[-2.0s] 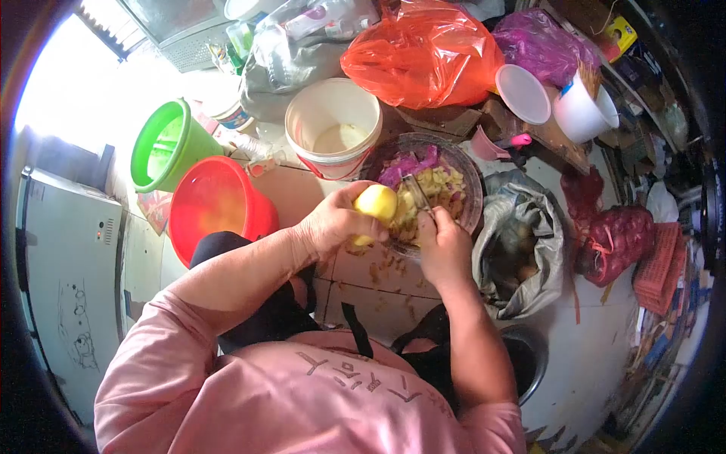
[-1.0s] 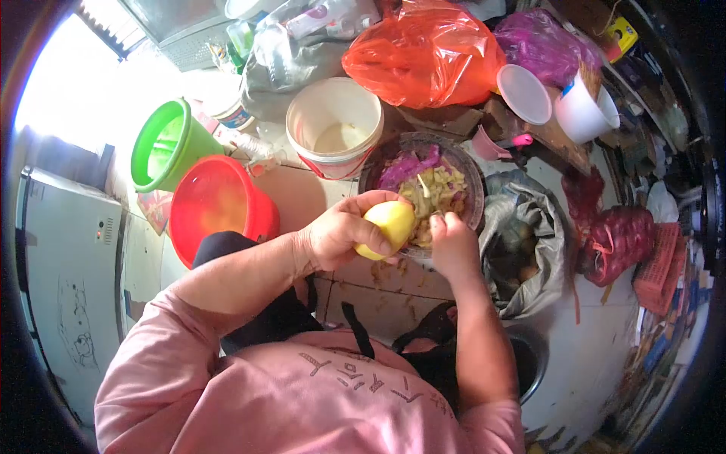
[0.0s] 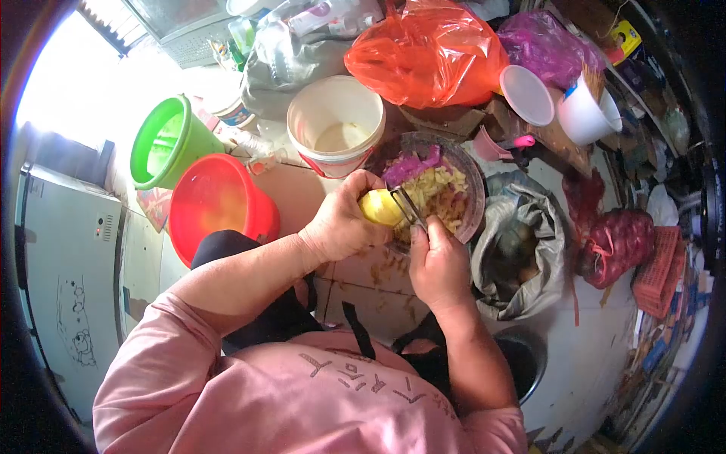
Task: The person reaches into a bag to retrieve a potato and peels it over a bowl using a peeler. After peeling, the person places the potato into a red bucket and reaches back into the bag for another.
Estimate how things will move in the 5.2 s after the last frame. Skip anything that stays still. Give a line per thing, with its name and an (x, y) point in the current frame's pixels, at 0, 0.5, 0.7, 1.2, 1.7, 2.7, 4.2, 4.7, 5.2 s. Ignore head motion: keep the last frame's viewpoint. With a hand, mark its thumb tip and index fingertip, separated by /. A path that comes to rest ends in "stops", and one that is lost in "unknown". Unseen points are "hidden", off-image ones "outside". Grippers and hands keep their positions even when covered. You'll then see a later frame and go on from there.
yellow potato: (382, 207) (385, 206) (392, 225) (387, 210) (383, 206) (387, 223) (387, 212) (382, 216) (315, 204)
metal vegetable peeler: (408, 208) (412, 206) (420, 213) (418, 205) (408, 205) (448, 198) (419, 209) (410, 211) (426, 216)
left hand: (386, 235)/(384, 196) (393, 232)/(392, 190) (396, 264)/(410, 208) (399, 231)/(400, 196) (395, 231)/(393, 198) (400, 249)/(405, 213) (398, 234)/(400, 200) (393, 234)/(392, 208) (321, 240)/(336, 179)
right hand: (415, 228)/(421, 230) (422, 226)/(428, 232) (423, 224)/(429, 232) (421, 228)/(428, 230) (416, 230)/(425, 232) (449, 216)/(452, 226) (420, 229)/(428, 232) (418, 231)/(422, 233) (425, 232)/(430, 236)

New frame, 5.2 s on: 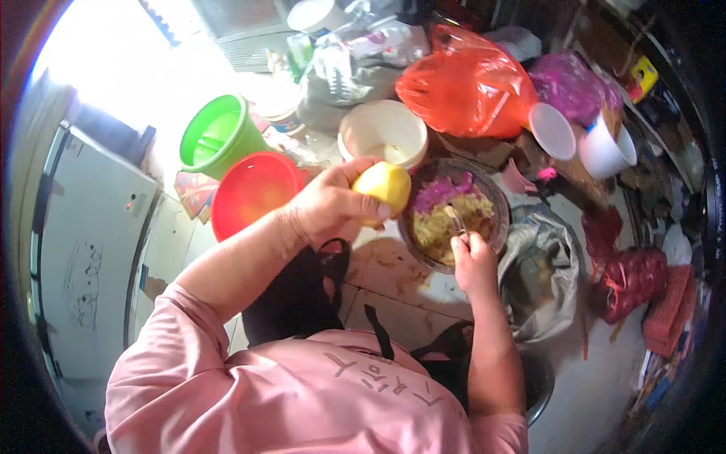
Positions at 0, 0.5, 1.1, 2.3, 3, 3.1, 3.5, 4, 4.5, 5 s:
yellow potato: (381, 188) (248, 209) hidden hidden hidden hidden hidden hidden hidden hidden
yellow potato: hidden hidden hidden hidden (513, 303) (515, 301) (513, 296) (509, 286) (541, 257) (482, 215)
metal vegetable peeler: (458, 224) (461, 236) (495, 245) hidden (523, 294) (522, 294) (520, 294) (518, 290) (568, 265) (538, 189)
left hand: (385, 213)/(397, 174) (257, 217)/(250, 207) (248, 159)/(252, 149) (443, 257)/(448, 244) (446, 266)/(449, 252) (445, 268)/(449, 253) (423, 271)/(427, 257) (426, 276)/(425, 262) (499, 271)/(489, 239) (480, 248)/(486, 188)
right hand: (457, 237)/(460, 243) (458, 255)/(466, 260) (497, 266)/(504, 269) (520, 320)/(530, 310) (511, 308)/(518, 311) (512, 307)/(520, 310) (511, 306)/(521, 303) (506, 292)/(512, 295) (543, 278)/(543, 267) (505, 222)/(506, 202)

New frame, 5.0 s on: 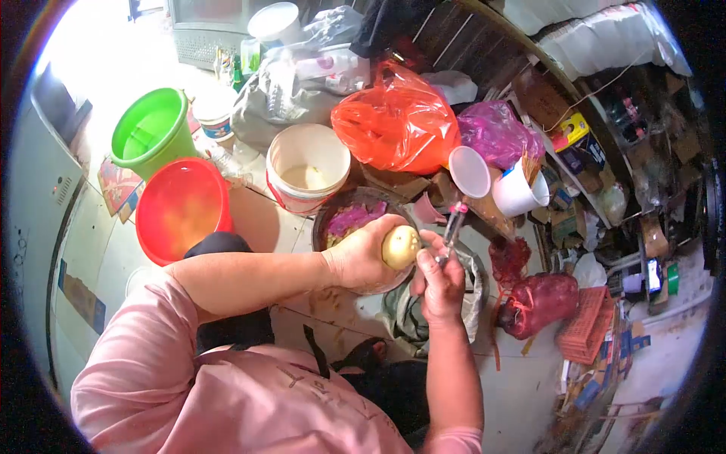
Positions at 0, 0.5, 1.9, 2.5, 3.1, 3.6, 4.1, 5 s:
yellow potato: (400, 246) (372, 257) (358, 239) (362, 250) (358, 243) (358, 228) (354, 231) (357, 226)
metal vegetable peeler: (453, 228) (415, 218) (364, 247) (379, 246) (372, 242) (368, 241) (375, 238) (393, 229)
left hand: (398, 274)/(406, 223) (359, 274)/(382, 233) (361, 271)/(357, 230) (355, 276)/(356, 239) (366, 259)/(372, 233) (370, 244)/(370, 217) (365, 245)/(366, 215) (366, 243)/(369, 206)
right hand: (422, 254)/(423, 236) (386, 233)/(389, 240) (375, 259)/(380, 261) (385, 259)/(392, 266) (379, 258)/(384, 260) (376, 255)/(379, 260) (380, 251)/(383, 260) (395, 244)/(392, 254)

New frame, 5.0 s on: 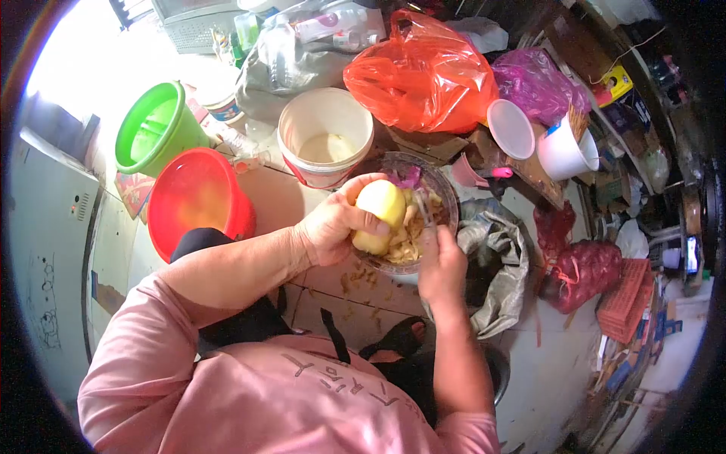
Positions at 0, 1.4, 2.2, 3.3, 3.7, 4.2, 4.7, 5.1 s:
yellow potato: (378, 213) (390, 244) (391, 219) (390, 226) (388, 218) stops
metal vegetable peeler: (425, 210) (424, 229) (432, 214) (420, 224) (434, 218) (440, 217) (444, 215) (417, 218)
left hand: (388, 238)/(393, 184) (372, 289)/(413, 224) (386, 260)/(400, 201) (384, 261)/(396, 207) (385, 253)/(393, 201) (390, 259)/(400, 201) (391, 255)/(401, 197) (389, 250)/(394, 204)
right hand: (429, 230)/(425, 241) (430, 239)/(432, 248) (439, 232)/(434, 245) (425, 246)/(431, 253) (436, 238)/(436, 247) (442, 241)/(440, 248) (444, 236)/(442, 242) (420, 243)/(422, 245)

